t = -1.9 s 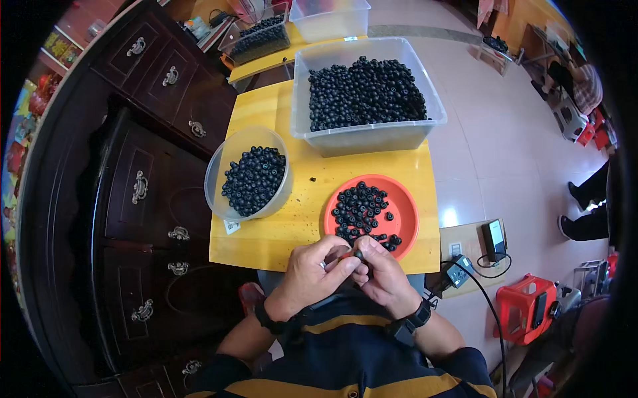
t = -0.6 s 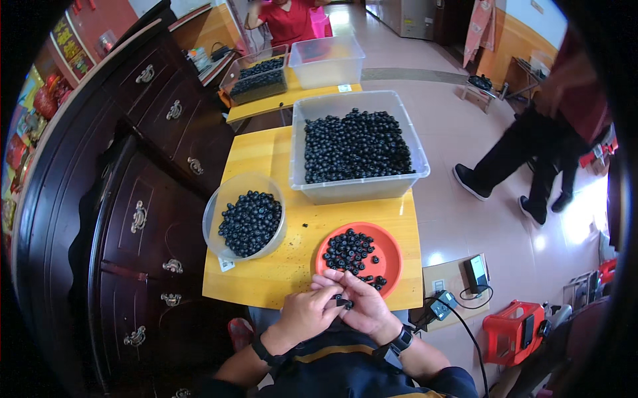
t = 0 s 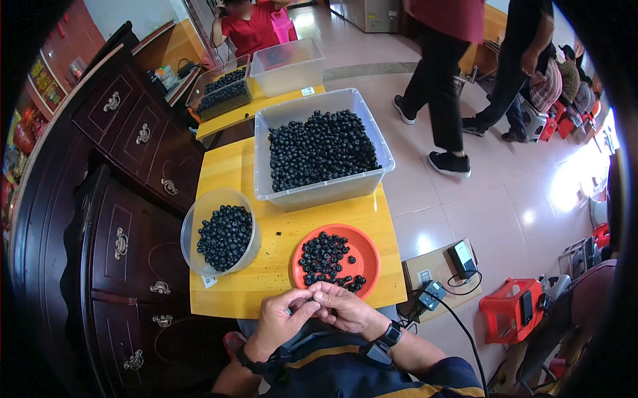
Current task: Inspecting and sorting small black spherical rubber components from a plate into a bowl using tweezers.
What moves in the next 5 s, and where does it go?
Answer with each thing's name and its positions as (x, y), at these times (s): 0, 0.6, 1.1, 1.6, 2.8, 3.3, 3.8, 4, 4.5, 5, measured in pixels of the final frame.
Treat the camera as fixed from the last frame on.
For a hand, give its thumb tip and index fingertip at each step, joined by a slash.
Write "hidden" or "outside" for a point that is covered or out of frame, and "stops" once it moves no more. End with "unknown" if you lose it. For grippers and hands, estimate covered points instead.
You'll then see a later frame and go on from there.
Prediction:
small metal blade tool: hidden (296, 302) (312, 297) (310, 296) (309, 296) hidden hidden hidden hidden hidden
small black rubber bead: hidden hidden hidden hidden hidden hidden hidden (330, 308) (329, 306) (318, 294)
left hand: (316, 304)/(312, 296) (314, 299)/(309, 296) (331, 303)/(312, 297) (328, 299)/(309, 296) (328, 299)/(309, 295) (329, 301)/(312, 301) (317, 300)/(308, 288) (241, 260)/(222, 242) (331, 312)/(327, 298) (319, 299)/(316, 286)
right hand: (319, 291)/(313, 294) (332, 284)/(329, 287) (329, 286)/(329, 290) (327, 286)/(328, 289) (326, 286)/(329, 290) (327, 285)/(327, 289) (323, 286)/(320, 291) (328, 276)/(314, 283) (333, 268)/(306, 275) (326, 287)/(315, 286)

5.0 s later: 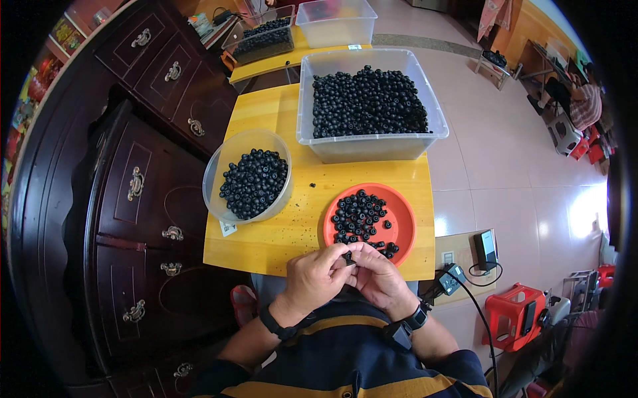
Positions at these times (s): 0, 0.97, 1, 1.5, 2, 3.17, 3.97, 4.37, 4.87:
small metal blade tool: hidden (338, 261) (338, 261) hidden hidden (323, 240) stops
left hand: (349, 262)/(348, 247) (357, 267)/(339, 258) (357, 267)/(339, 259) (360, 267)/(339, 262) (350, 261)/(339, 250) (331, 245)/(318, 226) (331, 243)/(321, 227) stops
right hand: (358, 250)/(346, 247) (360, 247)/(352, 251) (360, 247)/(352, 251) (362, 248)/(355, 253) (361, 245)/(355, 253) (370, 259)/(379, 233) (371, 260)/(377, 250) (370, 261)/(378, 253) (367, 254)/(379, 249)

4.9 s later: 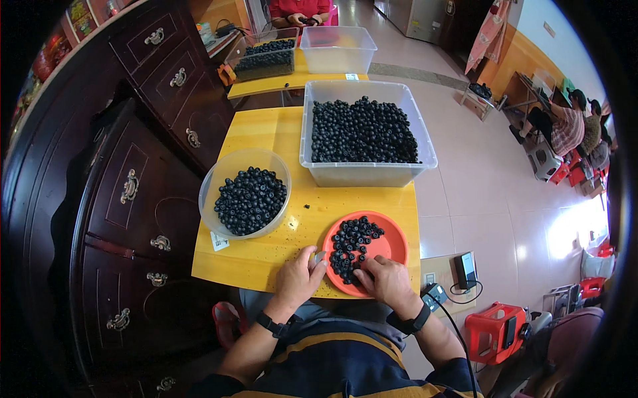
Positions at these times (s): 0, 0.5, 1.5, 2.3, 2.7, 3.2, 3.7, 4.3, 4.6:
small metal blade tool: (317, 259) (316, 261) (317, 258) (277, 270) (264, 294) (252, 322) (257, 322) (248, 321) (240, 330)
handful of black rubber beads: hidden hidden (388, 257) (394, 269) (393, 272) hidden hidden hidden hidden
left hand: (326, 264)/(316, 250) (325, 264)/(316, 250) (325, 263)/(317, 250) (286, 278)/(279, 265) (272, 299)/(265, 288) (260, 324)/(255, 325) (265, 320)/(260, 321) (256, 322)/(249, 326) (250, 330)/(242, 335)
right hand: (357, 273)/(368, 269) (371, 252)/(377, 260) (396, 236)/(380, 233) (395, 247)/(374, 243) (392, 251)/(371, 244) (377, 255)/(372, 267) (380, 250)/(377, 257) (358, 290)/(354, 285) (342, 326)/(338, 325)

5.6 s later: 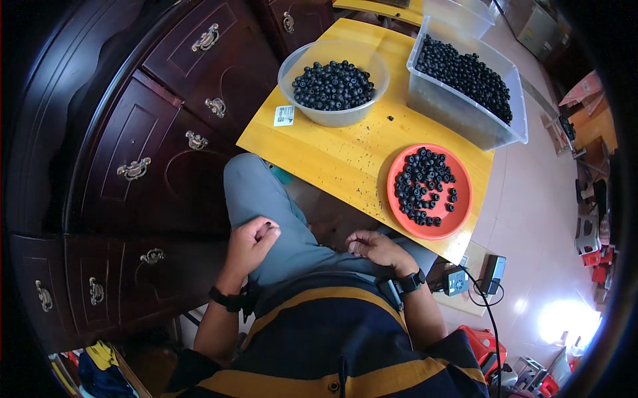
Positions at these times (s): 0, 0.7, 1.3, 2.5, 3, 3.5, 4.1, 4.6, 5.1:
small metal blade tool: (264, 229) (260, 216) hidden hidden hidden hidden hidden hidden (263, 250)
left hand: (276, 231)/(275, 229) (272, 220)/(271, 220) (265, 239)/(266, 239) (260, 303)/(264, 298) (259, 309)/(262, 302) (263, 302)/(267, 299) (269, 280)/(273, 280) (270, 251)/(272, 255) (289, 217)/(290, 223)

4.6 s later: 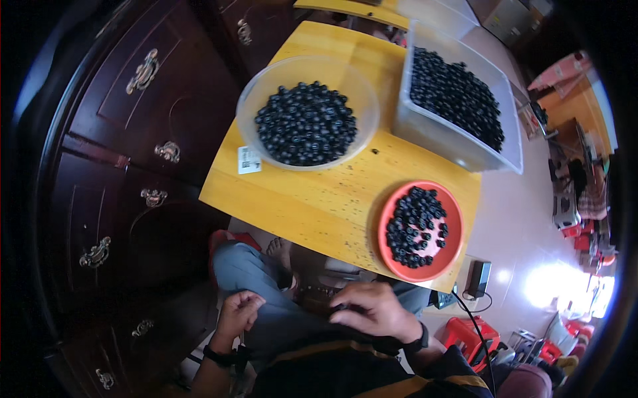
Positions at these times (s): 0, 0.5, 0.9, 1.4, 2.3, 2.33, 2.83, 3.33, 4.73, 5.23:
small metal blade tool: hidden (253, 305) (257, 305) (255, 307) (305, 286) (305, 287) (312, 295) (306, 288) (342, 316) (335, 324)
handful of black rubber beads: hidden hidden (422, 250) (414, 253) (408, 263) (408, 263) (428, 263) (448, 261) (368, 330) (357, 337)
small black rubber bead: hidden hidden hidden hidden hidden hidden hidden hidden (355, 317) (346, 326)
left hand: (259, 301)/(262, 304) (274, 266)/(276, 271) (283, 271)/(285, 276) (279, 273)/(280, 276) (313, 299)/(305, 282) (314, 299)/(306, 282) (319, 307)/(311, 294) (314, 303)/(310, 287) (353, 325)/(355, 314) (342, 331)/(345, 322)
right hand: (334, 319)/(337, 307) (413, 249)/(429, 230) (411, 250)/(432, 228) (406, 256)/(421, 240) (400, 265)/(413, 256) (400, 267)/(413, 258) (405, 258)/(413, 256) (465, 238)/(449, 242) (366, 317)/(341, 306) (354, 320)/(340, 321)

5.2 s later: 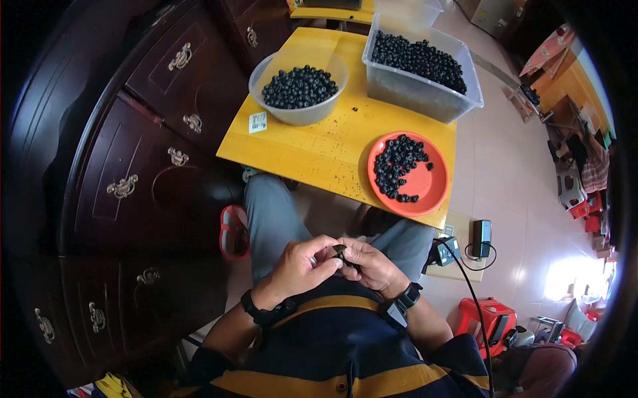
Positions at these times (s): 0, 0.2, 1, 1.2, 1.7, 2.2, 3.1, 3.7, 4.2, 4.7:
small metal blade tool: (329, 253) (325, 259) (329, 256) (330, 255) (332, 253) (351, 238) (355, 221) (373, 224) (367, 233) (351, 216)
handful of black rubber beads: (352, 268) (349, 275) hidden hidden hidden hidden (377, 245) hidden hidden hidden
small black rubber bead: (340, 256) (335, 262) (342, 258) (343, 257) (348, 254) (354, 241) (365, 220) hidden hidden hidden
left hand: (337, 261)/(339, 251) (336, 267)/(337, 259) (328, 266)/(331, 265) (330, 266)/(330, 264) (348, 263)/(330, 254) (362, 247)/(340, 240) (366, 221)/(365, 211) (374, 231)/(371, 218) (366, 245)/(361, 231) (351, 221)/(349, 211)
right hand: (347, 246)/(334, 252) (344, 253)/(334, 257) (341, 259)/(343, 261) (343, 256)/(345, 260) (357, 242)/(346, 245) (365, 231)/(358, 234) (371, 218)/(366, 221) (379, 207)/(358, 211) (367, 213)/(349, 221) (355, 216)/(348, 216)

